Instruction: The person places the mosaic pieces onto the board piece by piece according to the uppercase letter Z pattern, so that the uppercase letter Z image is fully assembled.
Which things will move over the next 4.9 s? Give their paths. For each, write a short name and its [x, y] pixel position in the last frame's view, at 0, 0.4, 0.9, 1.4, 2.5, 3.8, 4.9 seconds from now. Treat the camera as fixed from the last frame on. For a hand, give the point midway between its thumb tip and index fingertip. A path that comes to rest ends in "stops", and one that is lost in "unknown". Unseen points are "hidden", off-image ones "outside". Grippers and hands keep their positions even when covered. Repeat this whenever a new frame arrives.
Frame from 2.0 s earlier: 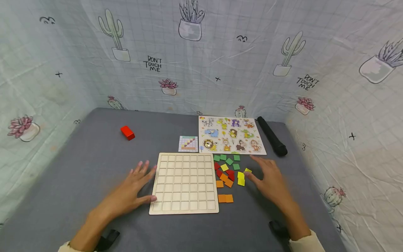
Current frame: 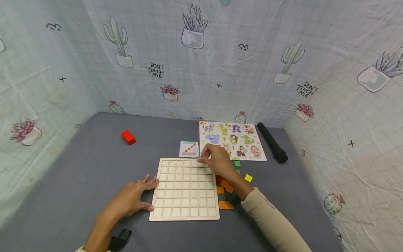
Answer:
green square tile: [200, 158] [183, 163] [173, 162] stops
green square tile: [224, 163] [224, 163] [224, 163] [224, 163] [223, 164] [191, 162] [179, 164]
right hand: [198, 159] [183, 162] [172, 161] [172, 163] [222, 165] [191, 161] [179, 163]

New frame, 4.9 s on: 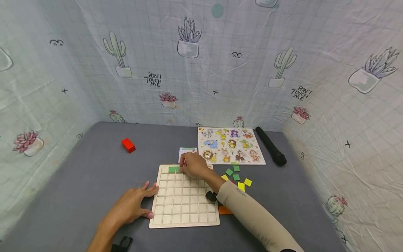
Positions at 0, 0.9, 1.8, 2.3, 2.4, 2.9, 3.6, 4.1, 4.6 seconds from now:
green square tile: [229, 172] hidden [228, 171] [212, 165] [209, 165] [191, 167] [186, 169] stops
right hand: [178, 169] [219, 171] [224, 170] [212, 165] [208, 164] [191, 166] [186, 169] [193, 169] [214, 168]

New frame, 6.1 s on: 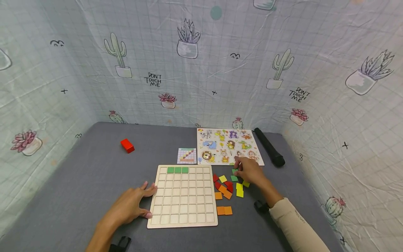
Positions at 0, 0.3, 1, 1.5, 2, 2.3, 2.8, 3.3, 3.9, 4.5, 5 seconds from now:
green square tile: [235, 172] [232, 172] [211, 166] [194, 167] [192, 170] stops
green square tile: [234, 178] [234, 178] [234, 178] [234, 178] [234, 178] [234, 178] hidden hidden [233, 178] [233, 180] [222, 173]
right hand: [234, 172] [231, 172] [210, 166] [195, 167] [192, 169] [192, 169] [198, 169] [217, 172] [229, 180] [231, 179] [221, 173]

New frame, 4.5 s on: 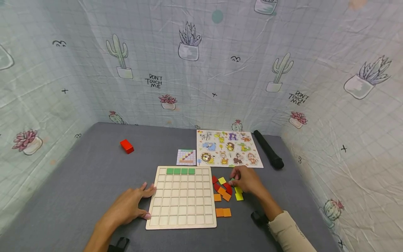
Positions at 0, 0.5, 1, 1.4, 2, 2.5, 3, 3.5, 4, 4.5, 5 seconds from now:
green square tile: [232, 181] [221, 175] [205, 171] [199, 171] stops
red quarter-circle tile: [215, 179] [215, 179] [215, 179] [215, 179] [215, 179] [215, 179] [217, 181] [219, 183] [218, 180] [206, 178] [199, 178]
right hand: [230, 181] [220, 175] [205, 171] [199, 171] [201, 170] [211, 178] [214, 182] [217, 185] [215, 181] [205, 177] [198, 177]

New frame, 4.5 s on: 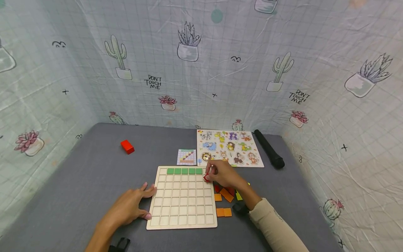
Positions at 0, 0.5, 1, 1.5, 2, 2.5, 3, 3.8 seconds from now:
red quarter-circle tile: [207, 178] [199, 178] stops
yellow square tile: [225, 181] [225, 181] [225, 181] [225, 181] [225, 181] [225, 181] [227, 181] [211, 178]
right hand: [205, 177] [199, 177] [198, 177] [200, 177] [215, 173] [226, 177] [226, 182] [210, 178]

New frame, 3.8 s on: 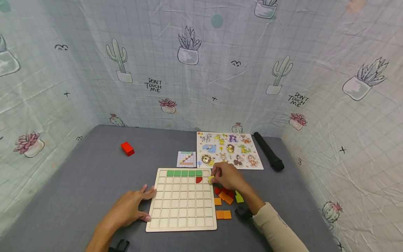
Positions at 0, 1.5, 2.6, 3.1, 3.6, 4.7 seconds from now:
yellow square tile: [211, 180] [190, 180] stops
red quarter-circle tile: [217, 191] [217, 191] [217, 191] [217, 190] [213, 182] [203, 178]
right hand: [210, 180] [190, 179] [213, 186] [214, 191] [211, 185] [200, 179]

